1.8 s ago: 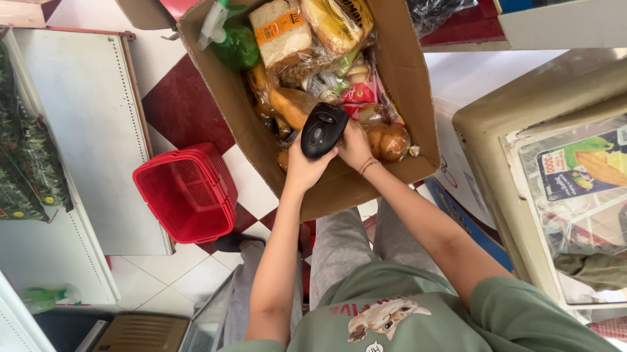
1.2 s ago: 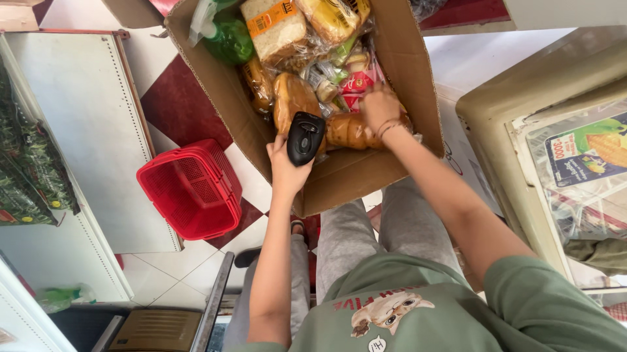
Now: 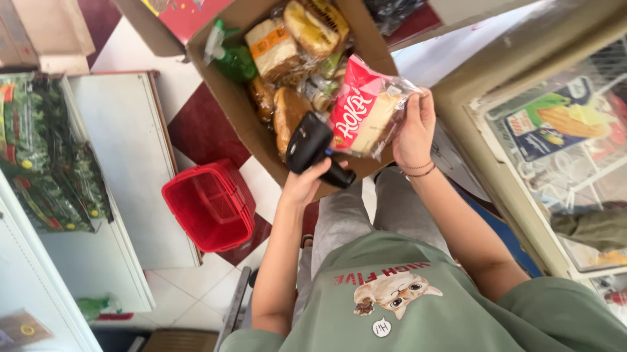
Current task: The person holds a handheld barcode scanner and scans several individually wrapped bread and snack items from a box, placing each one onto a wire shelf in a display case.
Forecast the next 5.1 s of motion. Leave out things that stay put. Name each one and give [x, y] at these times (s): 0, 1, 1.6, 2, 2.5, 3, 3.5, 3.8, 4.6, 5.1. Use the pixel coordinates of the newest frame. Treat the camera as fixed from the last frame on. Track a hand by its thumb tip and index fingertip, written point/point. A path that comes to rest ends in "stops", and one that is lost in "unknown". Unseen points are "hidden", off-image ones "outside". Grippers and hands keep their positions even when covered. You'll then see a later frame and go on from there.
black handheld barcode scanner: [312, 147] [473, 268] [521, 256] [541, 307] [583, 347] [600, 310] outside outside outside [603, 270]
pink Aoka bread packet: [367, 110] [517, 276] [626, 299] outside outside outside outside outside outside outside
left hand: [327, 156]/[325, 137] [463, 306]/[498, 253] [523, 285]/[524, 261] [537, 332]/[543, 312] outside/[617, 342] [610, 337]/[616, 302] outside outside outside [598, 297]/[590, 282]
right hand: [416, 94]/[407, 92] [531, 260]/[494, 227] [594, 311]/[612, 291] outside outside outside outside outside outside outside

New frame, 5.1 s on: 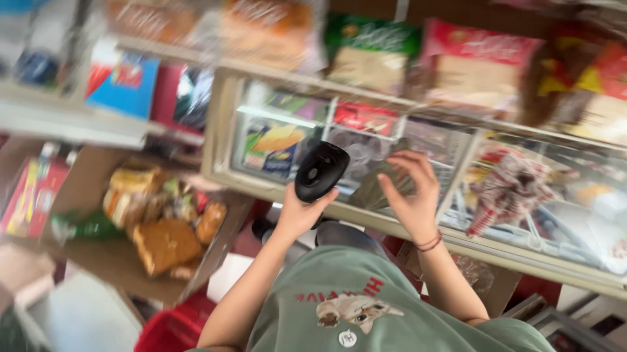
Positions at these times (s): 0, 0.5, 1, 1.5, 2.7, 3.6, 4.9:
black handheld barcode scanner: [320, 171] [203, 214] [185, 212] [196, 208] [203, 208] [173, 214] [415, 263]
Rasa Cokelat long snack packet: hidden hidden [221, 167] [221, 167] [222, 158] [162, 234] [495, 318]
bag of golden bread rolls: [211, 222] [211, 222] [222, 201] [236, 210] [210, 218] hidden hidden
left hand: [335, 191]/[329, 185] [220, 218]/[213, 216] [196, 215]/[192, 215] [205, 214]/[205, 213] [206, 218]/[207, 215] [191, 236]/[183, 210] [424, 288]/[430, 269]
right hand: [383, 174]/[392, 159] [228, 192]/[220, 183] [235, 189]/[220, 180] [232, 204]/[240, 190] [246, 163]/[249, 163] [199, 230]/[187, 206] [474, 323]/[486, 319]

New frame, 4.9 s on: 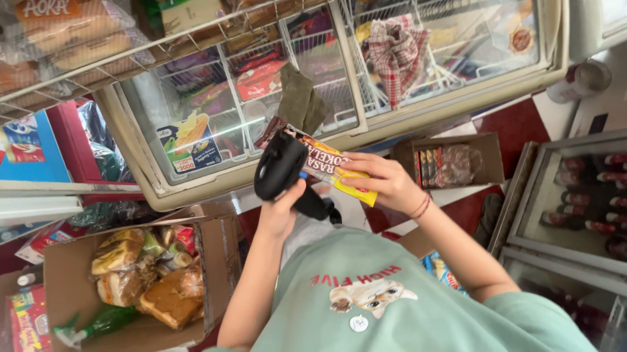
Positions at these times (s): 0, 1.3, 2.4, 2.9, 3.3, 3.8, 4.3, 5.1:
black handheld barcode scanner: [283, 170] [359, 58] outside outside [359, 15] [302, 48] [294, 48] [307, 42]
Rasa Cokelat long snack packet: [318, 159] outside outside outside outside outside outside outside
left hand: [303, 185]/[303, 168] [384, 80]/[375, 60] outside outside [392, 35]/[366, 5] [333, 61]/[310, 36] [325, 60]/[301, 36] [339, 58]/[318, 31]
right hand: [352, 183]/[347, 172] [404, 53]/[397, 48] outside outside outside outside outside outside

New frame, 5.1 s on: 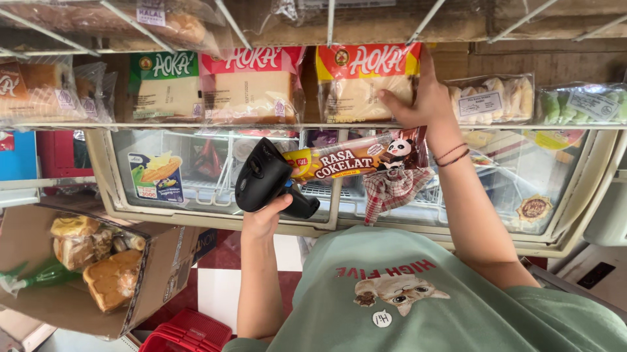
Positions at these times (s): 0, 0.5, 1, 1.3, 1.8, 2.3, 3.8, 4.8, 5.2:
black handheld barcode scanner: [265, 178] [262, 179] [264, 178] [310, 161] [412, 129] [419, 119] [297, 207] [170, 323] [179, 306]
Rasa Cokelat long snack packet: [351, 158] [348, 157] [352, 155] [408, 145] [537, 104] [532, 106] [449, 101] hidden hidden
bag of golden bread rolls: hidden hidden hidden hidden hidden hidden hidden [158, 267] [187, 268]
left hand: [291, 202]/[282, 167] [290, 201]/[280, 168] [292, 201]/[280, 166] [334, 188]/[314, 149] [431, 155]/[413, 106] [442, 145]/[423, 122] [317, 218]/[307, 212] [177, 314]/[179, 315] [185, 297]/[189, 300]
right hand: [382, 93]/[428, 45] [389, 104]/[402, 98] [391, 114]/[395, 98] [454, 155]/[455, 130] [572, 106]/[580, 88] [565, 101]/[568, 100] [329, 214]/[322, 205] [178, 255]/[175, 254] [212, 258]/[206, 269]

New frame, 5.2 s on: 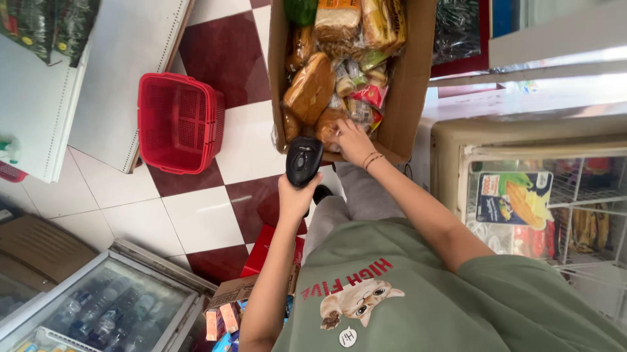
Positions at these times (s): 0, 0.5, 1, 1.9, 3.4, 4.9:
black handheld barcode scanner: [303, 160] [289, 128] [282, 98] [334, 64] [315, 101] [432, 291]
pink Aoka bread packet: [367, 97] [367, 97] [367, 97] [359, 112] [389, 124] [491, 323]
bag of golden bread rolls: [333, 127] [327, 106] [320, 35] [329, 14] stops
left hand: [320, 176]/[314, 174] [308, 140]/[301, 136] [302, 109]/[295, 109] [347, 81]/[339, 71] [308, 120]/[339, 88] [419, 305]/[428, 293]
right hand: [343, 147]/[327, 138] [335, 108]/[333, 103] [381, 35]/[376, 34] [368, 118]/[381, 118] [405, 164]/[396, 154] [463, 310]/[478, 305]

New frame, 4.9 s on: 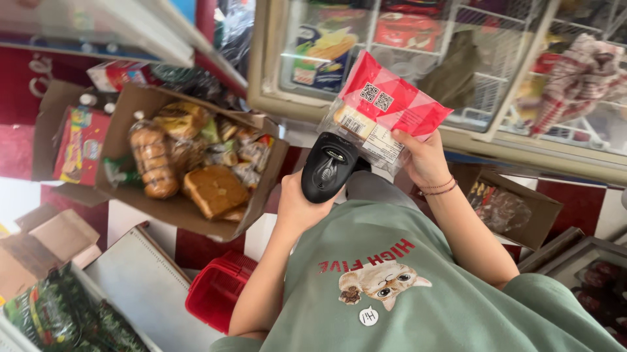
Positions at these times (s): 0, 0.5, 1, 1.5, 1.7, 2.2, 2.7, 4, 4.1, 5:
black handheld barcode scanner: [328, 167] [427, 179] [381, 157] [380, 130] [402, 120] [494, 26] outside [252, 180] [237, 195] [233, 211]
pink Aoka bread packet: [387, 111] [472, 127] [458, 131] [480, 106] [489, 84] outside outside hidden hidden hidden
left hand: [340, 185]/[332, 171] [444, 192]/[434, 148] [385, 166]/[414, 137] [361, 143]/[406, 117] [403, 148]/[422, 94] [506, 62]/[513, 18] [528, 12]/outside [271, 176]/[265, 177] [257, 190]/[256, 193] [241, 206]/[235, 210]
right hand: [395, 131]/[397, 112] [469, 149]/[475, 133] [467, 162]/[489, 143] [503, 144]/[545, 98] [506, 133]/[556, 80] [624, 38]/outside outside [297, 134]/[291, 130] [275, 153]/[268, 150] [275, 196]/[279, 195]

